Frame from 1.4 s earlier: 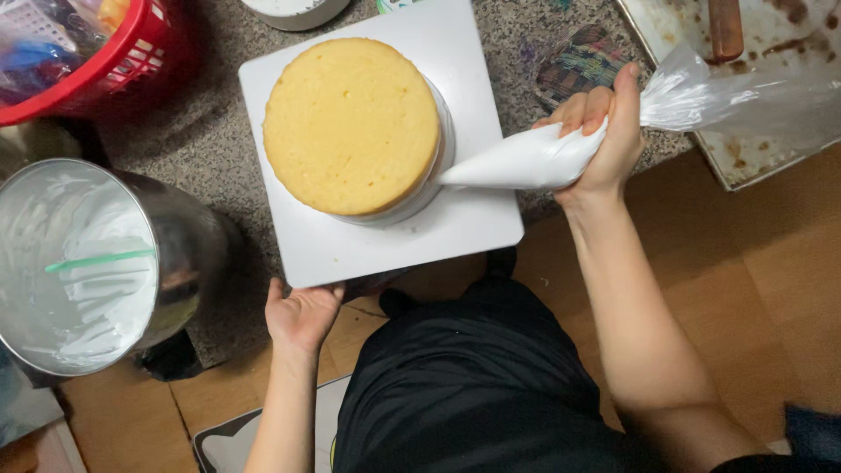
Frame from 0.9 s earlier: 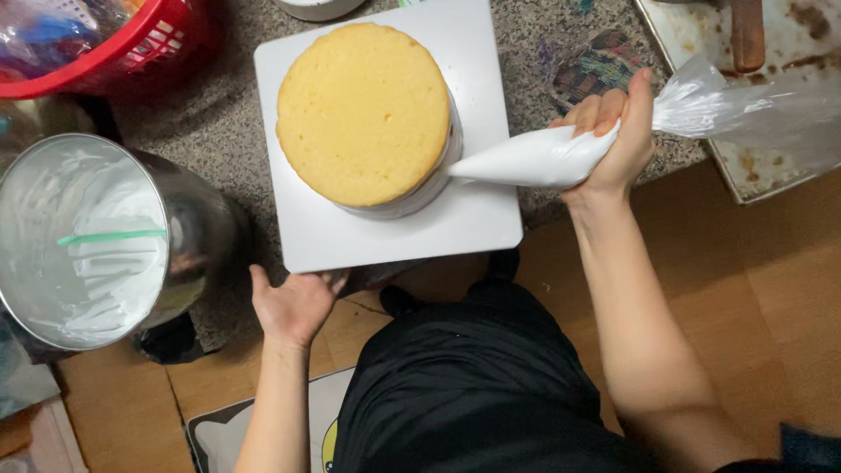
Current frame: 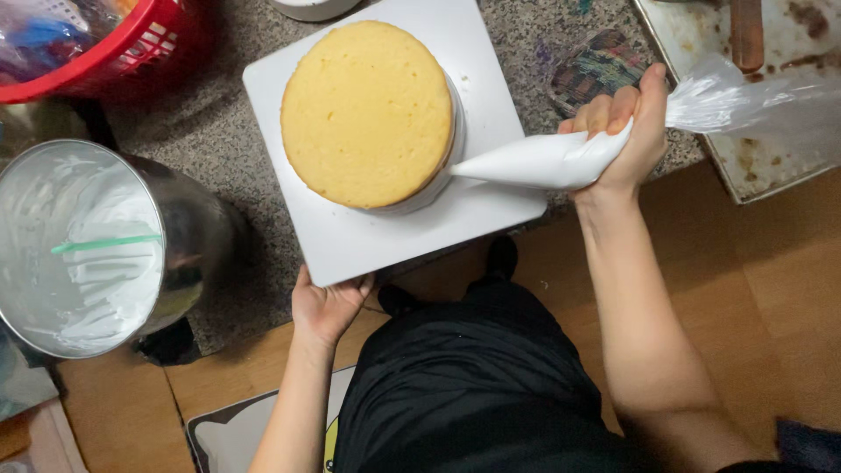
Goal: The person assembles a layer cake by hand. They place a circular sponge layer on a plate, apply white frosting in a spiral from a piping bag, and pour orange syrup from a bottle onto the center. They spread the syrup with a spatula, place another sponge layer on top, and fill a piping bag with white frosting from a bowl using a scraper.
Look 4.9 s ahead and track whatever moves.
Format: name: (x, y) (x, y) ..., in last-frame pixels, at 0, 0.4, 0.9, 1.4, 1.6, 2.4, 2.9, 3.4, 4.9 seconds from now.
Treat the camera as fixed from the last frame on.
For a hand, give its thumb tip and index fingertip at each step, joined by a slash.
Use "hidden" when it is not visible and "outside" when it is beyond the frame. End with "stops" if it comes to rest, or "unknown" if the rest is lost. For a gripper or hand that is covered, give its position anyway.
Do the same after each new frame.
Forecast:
piping bag of white frosting: (585, 154) (585, 155) (584, 153) (589, 151) (591, 149) (593, 159) (632, 160) (703, 181) (580, 165)
left hand: (305, 256)/(338, 231) (298, 262)/(352, 240) (295, 264)/(346, 241) (298, 268)/(348, 243) (302, 263)/(346, 235) (310, 256)/(364, 233) (258, 263)/(255, 255) (753, 139)/(766, 68) (405, 268)/(412, 250)
right hand: (668, 70)/(630, 135) (668, 67)/(632, 135) (663, 65)/(626, 130) (670, 62)/(634, 130) (675, 62)/(637, 128) (680, 69)/(639, 134) (750, 81)/(672, 123) (682, 129)/(606, 112) (666, 103)/(604, 159)

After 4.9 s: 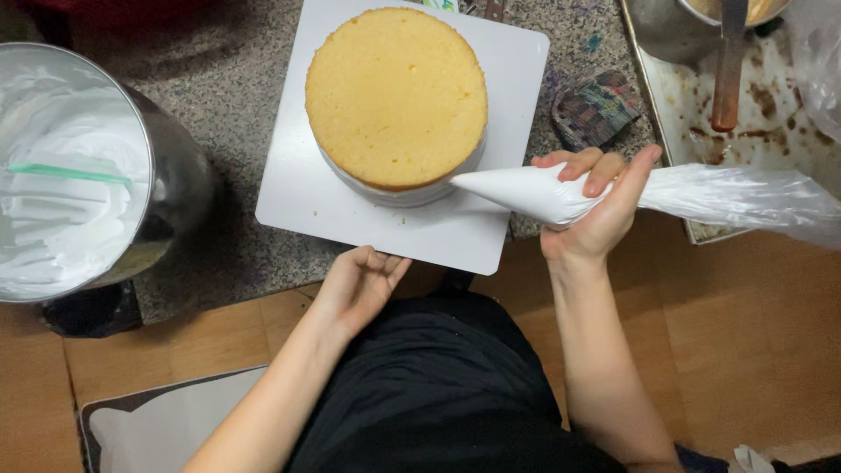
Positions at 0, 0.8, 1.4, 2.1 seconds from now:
left hand: (381, 264)/(390, 247) (271, 239)/(315, 217) (232, 231)/(284, 196) (267, 247)/(301, 217)
right hand: (667, 155)/(601, 194) (666, 141)/(612, 190) (679, 141)/(626, 194) (685, 138)/(629, 192)

